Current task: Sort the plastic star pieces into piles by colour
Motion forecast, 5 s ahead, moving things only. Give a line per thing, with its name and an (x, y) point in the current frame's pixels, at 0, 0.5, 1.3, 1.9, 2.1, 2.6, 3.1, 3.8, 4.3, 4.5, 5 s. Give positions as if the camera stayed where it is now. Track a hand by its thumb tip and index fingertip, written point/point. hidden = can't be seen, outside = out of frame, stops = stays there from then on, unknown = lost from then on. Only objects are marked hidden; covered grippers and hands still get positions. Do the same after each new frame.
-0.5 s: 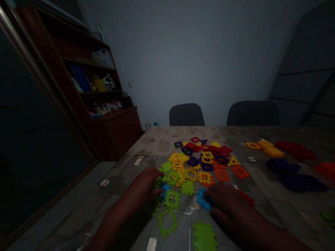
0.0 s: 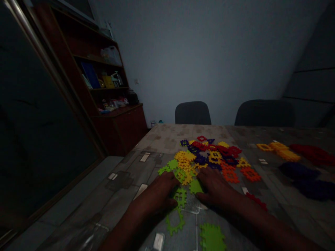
solid green square piece: (196, 186) (212, 238) (224, 246) (233, 246) stops
green window square piece: (180, 197) (180, 197) (184, 199) (189, 192) (188, 190) (197, 219) (200, 220) (175, 207) (196, 237) stops
green window square piece: (160, 200) (160, 200) (160, 200) (160, 200) (160, 200) (160, 200) (160, 200) (161, 202) (162, 203) (162, 203) (188, 230)
left hand: (173, 206)/(180, 188) (172, 197)/(178, 182) (172, 207)/(183, 191) (186, 195)/(186, 201) (184, 192)/(188, 194) (186, 205)/(191, 196) (191, 235)/(204, 206) (166, 224)/(180, 195) (167, 223)/(184, 203) (150, 211)/(168, 195) (177, 249)/(189, 206)
right hand: (198, 194)/(198, 183) (212, 246)/(210, 224) (219, 238)/(218, 230) (232, 243)/(218, 218) (244, 250)/(221, 215) outside/(221, 217) (238, 250)/(221, 218) (244, 244)/(222, 219) unknown

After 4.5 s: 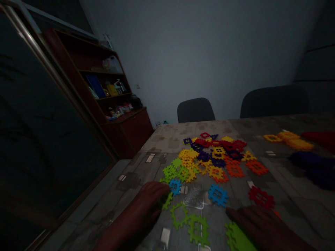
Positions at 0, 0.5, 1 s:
green window square piece: (166, 199) (192, 224) (204, 234)
left hand: (157, 207)/(172, 192) (184, 242)/(193, 202) outside/(210, 214)
right hand: (244, 242)/(227, 213) (250, 242)/(226, 213) (251, 240)/(226, 212)

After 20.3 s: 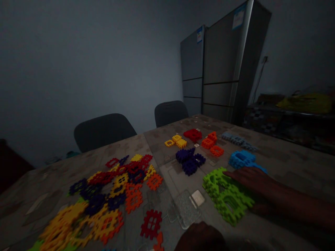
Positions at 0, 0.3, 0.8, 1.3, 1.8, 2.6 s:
left hand: outside/(220, 247) outside/(221, 245) (231, 246)/(228, 241) (233, 247)/(229, 242) (231, 247)/(231, 242) (236, 248)/(235, 241)
right hand: (249, 203)/(223, 173) (245, 202)/(227, 174) (250, 198)/(232, 169) (247, 205)/(231, 168) (248, 207)/(228, 171) (247, 206)/(231, 172)

